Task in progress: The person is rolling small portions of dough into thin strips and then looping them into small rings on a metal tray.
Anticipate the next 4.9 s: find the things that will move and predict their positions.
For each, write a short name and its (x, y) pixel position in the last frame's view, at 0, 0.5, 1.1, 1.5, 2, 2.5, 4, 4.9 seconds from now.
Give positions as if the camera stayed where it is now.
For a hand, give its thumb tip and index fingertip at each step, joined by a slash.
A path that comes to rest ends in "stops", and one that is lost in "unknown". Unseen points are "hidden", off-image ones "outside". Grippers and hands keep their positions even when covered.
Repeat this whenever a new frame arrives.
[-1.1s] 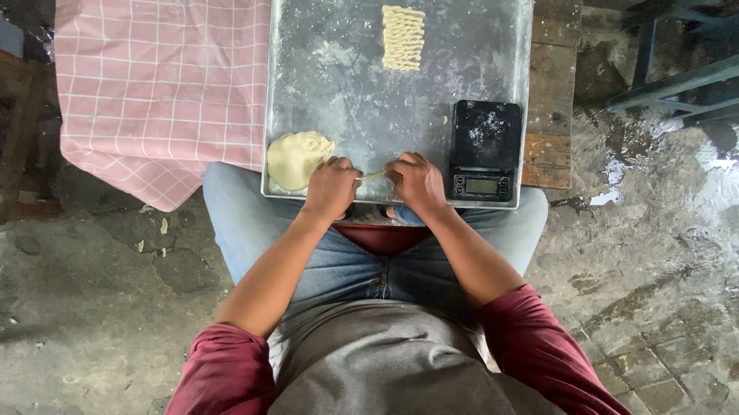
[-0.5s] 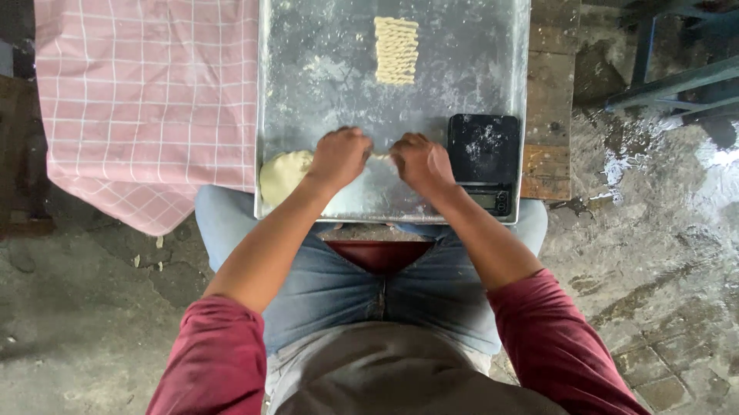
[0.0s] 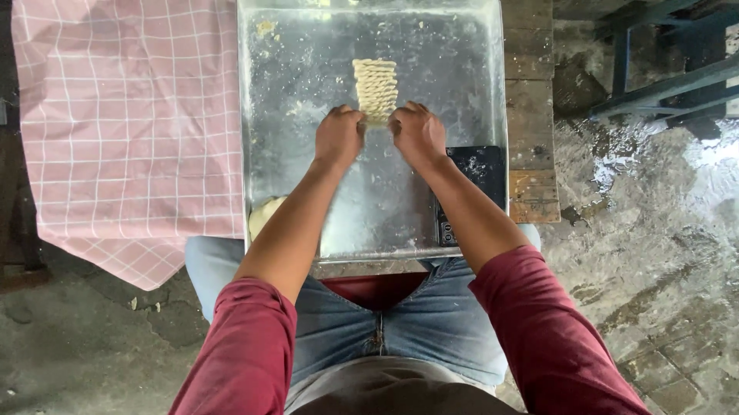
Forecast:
small dough piece: hidden hidden hidden hidden hidden (311, 215) (368, 253) (473, 191)
left hand: (363, 125)/(361, 123) (360, 122)/(356, 119) (330, 171)/(326, 155) (314, 223)/(298, 196) (309, 214)/(298, 204) (308, 220)/(299, 205) (362, 250)/(363, 249) (354, 246)/(343, 239)
right hand: (392, 123)/(393, 125) (395, 120)/(396, 118) (369, 196)/(368, 189) (342, 250)/(341, 250) (340, 240)/(338, 236) (307, 223)/(314, 207) (370, 248)/(368, 238) (470, 187)/(478, 182)

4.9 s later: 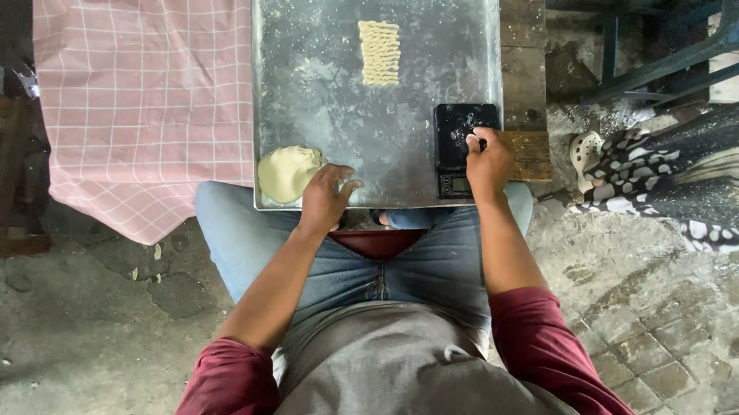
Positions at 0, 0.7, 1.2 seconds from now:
left hand: (361, 183)/(351, 175) (355, 179)/(351, 176) (345, 179)/(352, 180)
right hand: (470, 138)/(477, 131) (381, 194)/(385, 198) (382, 196)/(385, 194)

